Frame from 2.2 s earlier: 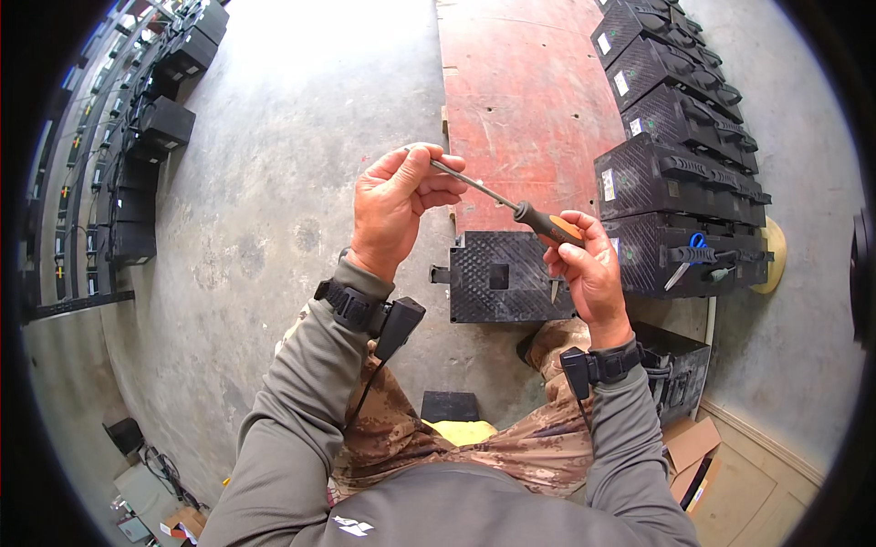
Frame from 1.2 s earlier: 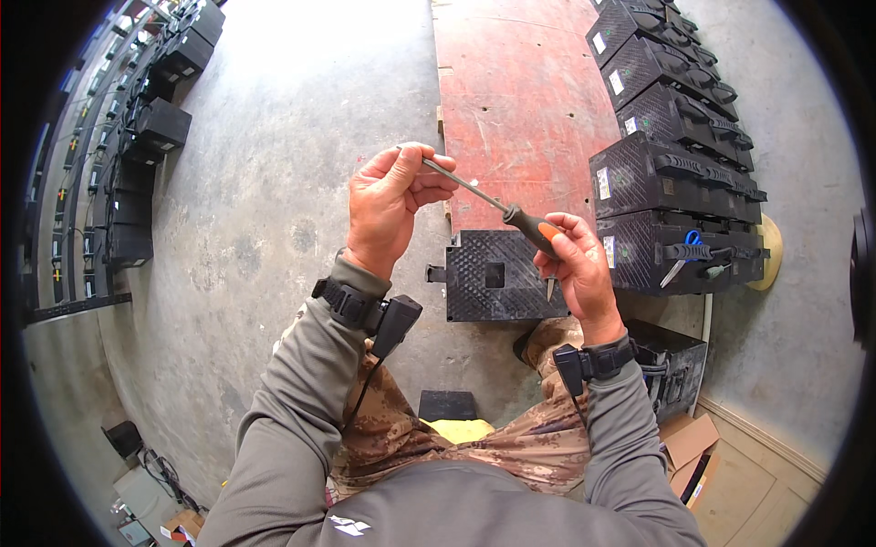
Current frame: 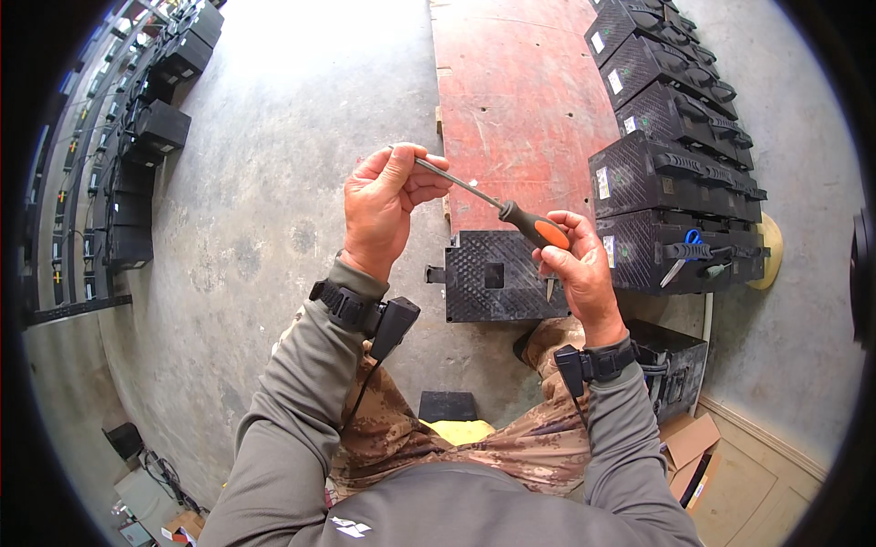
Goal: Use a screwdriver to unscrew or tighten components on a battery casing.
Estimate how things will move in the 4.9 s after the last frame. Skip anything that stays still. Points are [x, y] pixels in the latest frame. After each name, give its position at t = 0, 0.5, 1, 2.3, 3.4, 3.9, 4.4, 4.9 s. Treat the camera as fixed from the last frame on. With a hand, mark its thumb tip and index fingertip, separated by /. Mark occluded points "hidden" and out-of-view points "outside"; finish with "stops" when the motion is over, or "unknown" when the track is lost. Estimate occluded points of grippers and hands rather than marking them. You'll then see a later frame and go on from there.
screwdriver with black and orange handle: [508, 211] [510, 215] [508, 214] [510, 212] [514, 213] [517, 214] [526, 214] [529, 215]
right hand: [554, 234]/[549, 216] [560, 231]/[543, 221] [552, 236]/[543, 223] [546, 245]/[549, 221] [573, 230]/[551, 222] [563, 234]/[550, 222] [578, 227]/[557, 226] [583, 229]/[563, 222]

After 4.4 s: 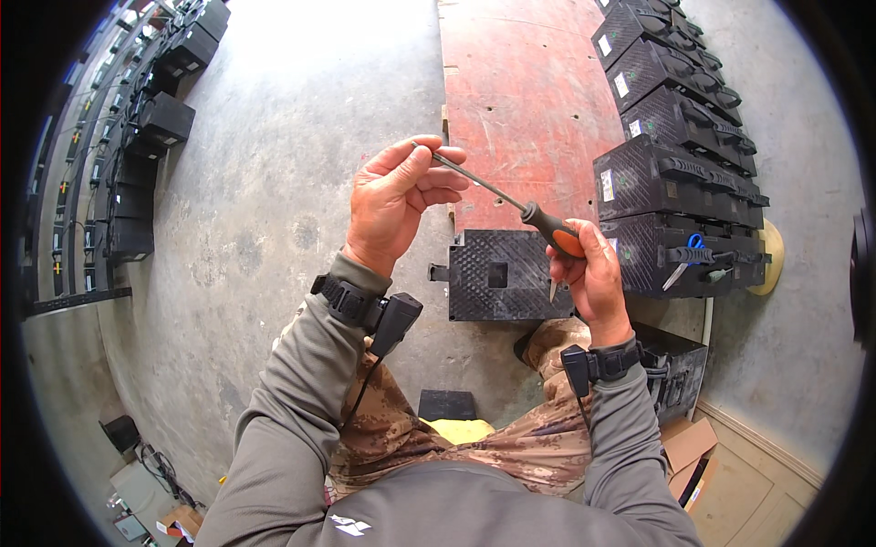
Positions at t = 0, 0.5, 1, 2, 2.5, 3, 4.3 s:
screwdriver with black and orange handle: [531, 213] [534, 214] [532, 212] [526, 215] [522, 214] [515, 211] [490, 207]
left hand: [413, 150]/[438, 139] [414, 151]/[440, 138] [400, 161]/[427, 140] [390, 168]/[416, 152] [386, 165]/[413, 149] [378, 155]/[406, 144] [354, 146]/[381, 137]
right hand: [582, 228]/[562, 227] [587, 230]/[567, 222] [593, 228]/[568, 219] [587, 224]/[564, 217] [582, 222]/[558, 219] [573, 227]/[553, 218] [536, 235]/[524, 219]

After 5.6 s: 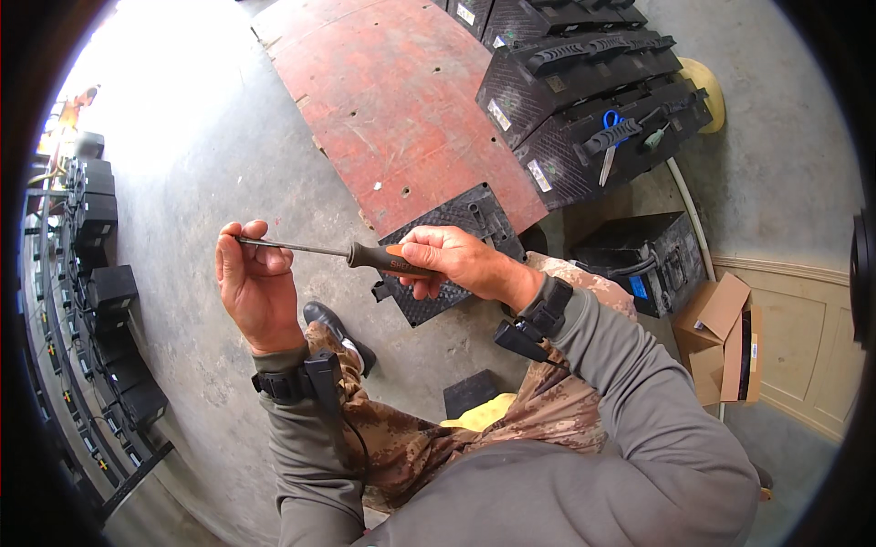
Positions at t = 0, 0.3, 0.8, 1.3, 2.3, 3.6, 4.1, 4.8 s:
screwdriver with black and orange handle: [356, 254] [356, 251] [352, 251] [349, 245] stops
right hand: [400, 253]/[396, 265] [397, 270]/[394, 251] [399, 269]/[392, 246] [403, 252]/[396, 244] [407, 245]/[400, 246] [408, 236]/[400, 249] stops

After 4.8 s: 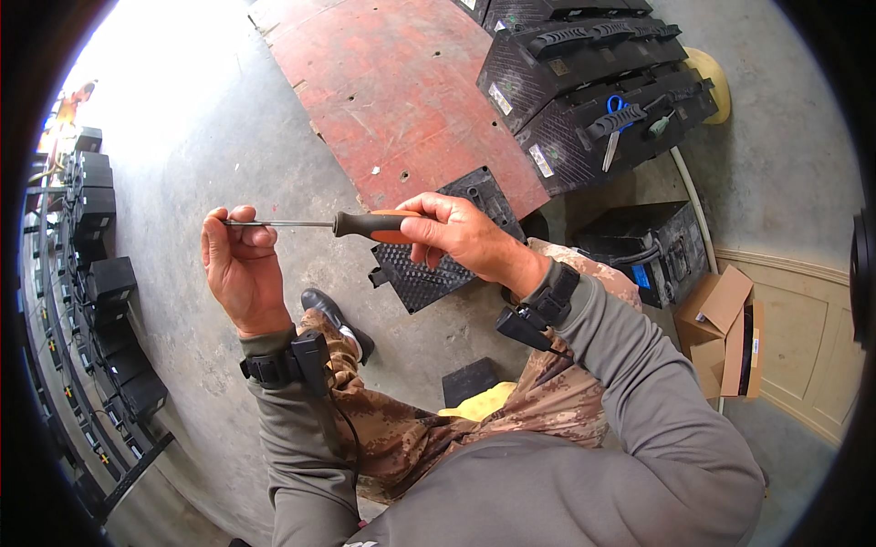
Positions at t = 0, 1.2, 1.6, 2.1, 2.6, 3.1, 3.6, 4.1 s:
right hand: [405, 214]/[397, 228] [399, 234]/[393, 220] [400, 240]/[393, 238] [409, 213]/[397, 231] [413, 207]/[405, 211] [412, 210]/[402, 218] [410, 207]/[399, 206] [403, 225]/[393, 215]

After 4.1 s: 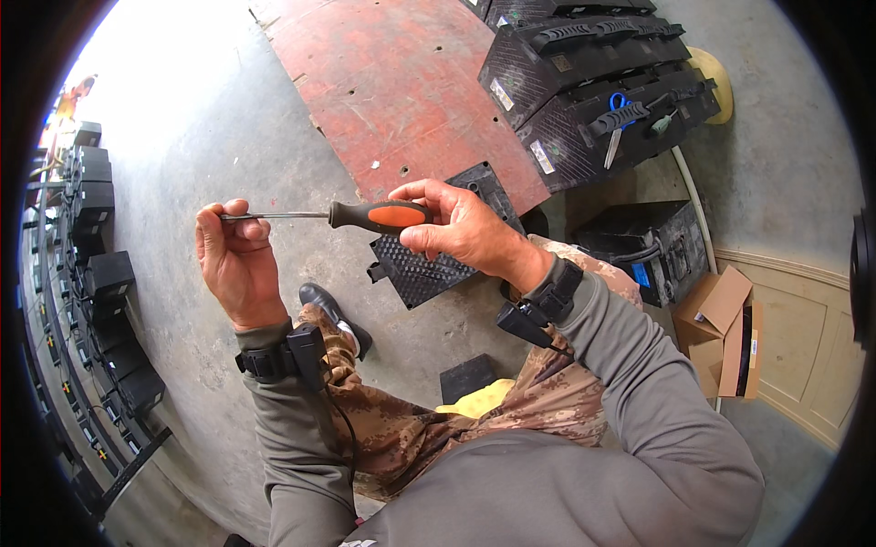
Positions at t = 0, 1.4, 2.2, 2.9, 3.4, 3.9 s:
right hand: [402, 220]/[392, 210] [408, 212]/[395, 227] [406, 210]/[396, 228] [404, 217]/[393, 216] stops

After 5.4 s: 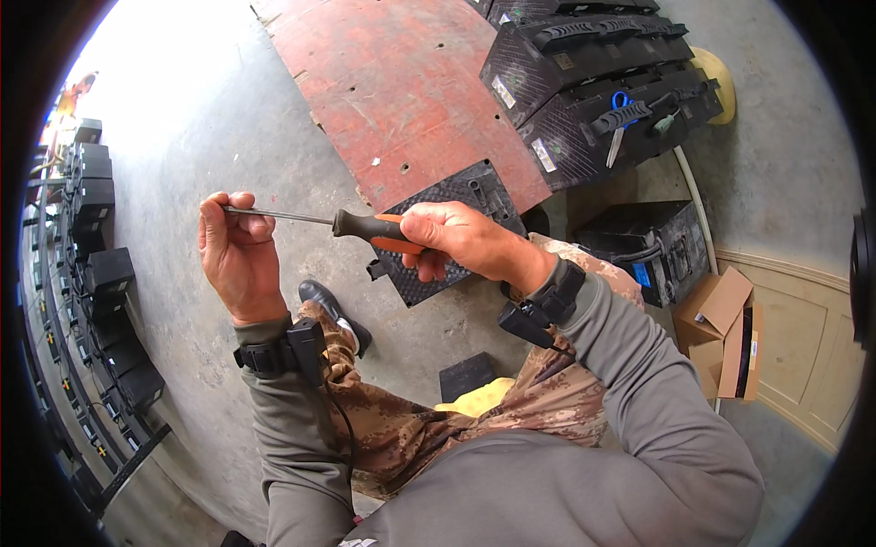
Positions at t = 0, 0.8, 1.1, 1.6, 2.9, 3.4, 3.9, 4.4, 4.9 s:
right hand: [399, 234]/[391, 239] [397, 238]/[387, 233] [399, 258]/[392, 219] [400, 239]/[396, 206] [413, 210]/[399, 216] [409, 210]/[400, 215] [405, 220]/[398, 222] [403, 229]/[392, 221] [400, 241]/[393, 233]

